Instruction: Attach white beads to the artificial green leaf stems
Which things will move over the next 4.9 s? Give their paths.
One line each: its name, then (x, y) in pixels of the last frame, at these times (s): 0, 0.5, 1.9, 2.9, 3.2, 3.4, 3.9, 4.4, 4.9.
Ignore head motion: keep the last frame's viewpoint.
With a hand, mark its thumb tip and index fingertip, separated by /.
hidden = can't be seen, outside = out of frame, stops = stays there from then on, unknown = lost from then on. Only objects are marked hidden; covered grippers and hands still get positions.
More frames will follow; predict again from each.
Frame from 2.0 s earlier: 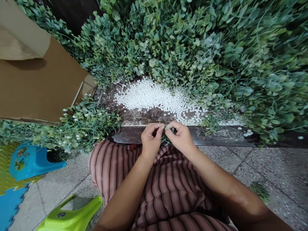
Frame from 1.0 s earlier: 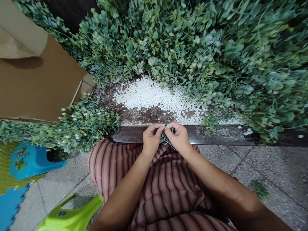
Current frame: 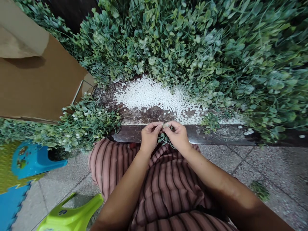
small green artificial leaf sprig: (165, 137) (165, 136) (164, 134) (152, 130) (151, 130) (150, 131) (154, 135) (79, 135) hidden
left hand: (163, 125)/(162, 124) (163, 124)/(162, 123) (154, 125)/(152, 122) (155, 137)/(150, 132) (153, 138)/(149, 133) (153, 139)/(148, 133) (153, 141)/(149, 136) (79, 143)/(82, 138) (67, 137)/(59, 140)
right hand: (165, 128)/(164, 130) (165, 126)/(165, 130) (164, 121)/(165, 124) (162, 126)/(164, 119) (154, 135)/(154, 124) (154, 134)/(154, 129) (161, 136)/(162, 133) (168, 170)/(167, 158) (174, 190)/(172, 183)

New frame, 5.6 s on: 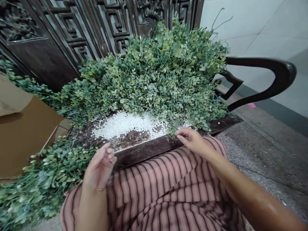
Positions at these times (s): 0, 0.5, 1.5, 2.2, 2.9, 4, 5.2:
small green artificial leaf sprig: (173, 130) (173, 130) (168, 127) (171, 120) (162, 141) (157, 152) (157, 154)
left hand: (105, 149)/(107, 145) (147, 146)/(148, 143) (144, 133)/(145, 137) (157, 135)/(156, 135) (158, 139)/(156, 140) (153, 145)/(154, 143) (152, 145)/(153, 144)
right hand: (179, 136)/(175, 136) (175, 128)/(171, 129) (173, 127)/(171, 129) (173, 116)/(174, 116) (161, 134)/(162, 137) (155, 145)/(156, 150) (155, 148)/(157, 154)

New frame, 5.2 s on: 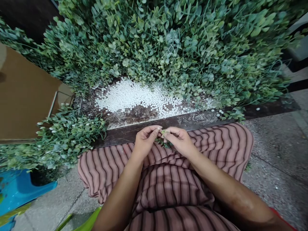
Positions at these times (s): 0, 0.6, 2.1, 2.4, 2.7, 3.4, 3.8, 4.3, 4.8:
small green artificial leaf sprig: (164, 139) (164, 139) (165, 141) (165, 142) (166, 143) (167, 139) (162, 136) (165, 134) (167, 132)
left hand: (161, 130)/(161, 128) (163, 132)/(163, 130) (162, 134)/(164, 134) (164, 134)/(165, 135) (162, 134)/(165, 135) (163, 140)/(162, 135) (160, 135)/(158, 136) (158, 135)/(157, 134) (149, 118)/(151, 115)
right hand: (164, 134)/(165, 141) (165, 135)/(167, 141) (165, 137)/(167, 141) (165, 137)/(168, 141) (164, 137)/(167, 142) (171, 123)/(171, 129) (159, 138)/(161, 134) (166, 133)/(162, 132) (165, 127)/(165, 129)

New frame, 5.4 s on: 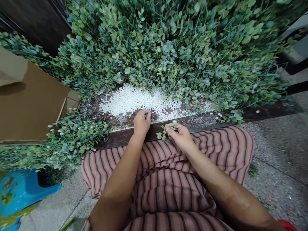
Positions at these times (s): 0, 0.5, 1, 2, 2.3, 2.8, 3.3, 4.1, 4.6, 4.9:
small green artificial leaf sprig: (167, 132) (162, 136) (164, 137) (164, 136) (163, 137) (164, 138) (165, 141) stops
left hand: (150, 114)/(151, 115) (158, 130)/(157, 127) (160, 134)/(157, 131) (159, 134)/(158, 130) (158, 135)/(158, 132) (159, 135)/(157, 132) stops
right hand: (165, 127)/(166, 130) (159, 133)/(161, 133) (160, 133)/(164, 135) (161, 132)/(164, 134) (161, 134)/(163, 136) (161, 134)/(163, 136) (164, 137)/(165, 140) stops

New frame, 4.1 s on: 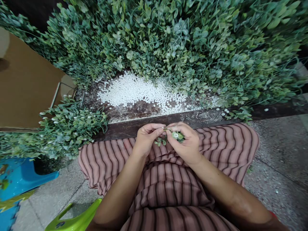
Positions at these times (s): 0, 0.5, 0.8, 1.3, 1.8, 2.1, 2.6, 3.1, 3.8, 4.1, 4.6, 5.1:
small green artificial leaf sprig: (169, 136) (169, 136) (169, 136) (169, 136) (169, 136) (169, 136) (177, 126) (181, 140) (173, 141) (179, 147) (178, 146) (175, 149)
left hand: (164, 129)/(163, 126) (165, 129)/(163, 126) (166, 129)/(163, 127) (165, 129)/(163, 127) (166, 131)/(163, 128) (168, 131)/(164, 129) (160, 134)/(160, 124) (166, 133)/(165, 132) (168, 129)/(166, 127) (159, 115)/(160, 113) (156, 108)/(157, 107) (166, 126)/(165, 122)
right hand: (169, 133)/(169, 135) (169, 133)/(169, 135) (169, 134)/(169, 135) (169, 133)/(170, 135) (170, 134)/(170, 136) (169, 134)/(169, 136) (175, 121)/(176, 122) (204, 145)/(186, 154) (166, 134)/(162, 129) (171, 127)/(171, 131) (172, 125)/(171, 129) (168, 130)/(168, 134)

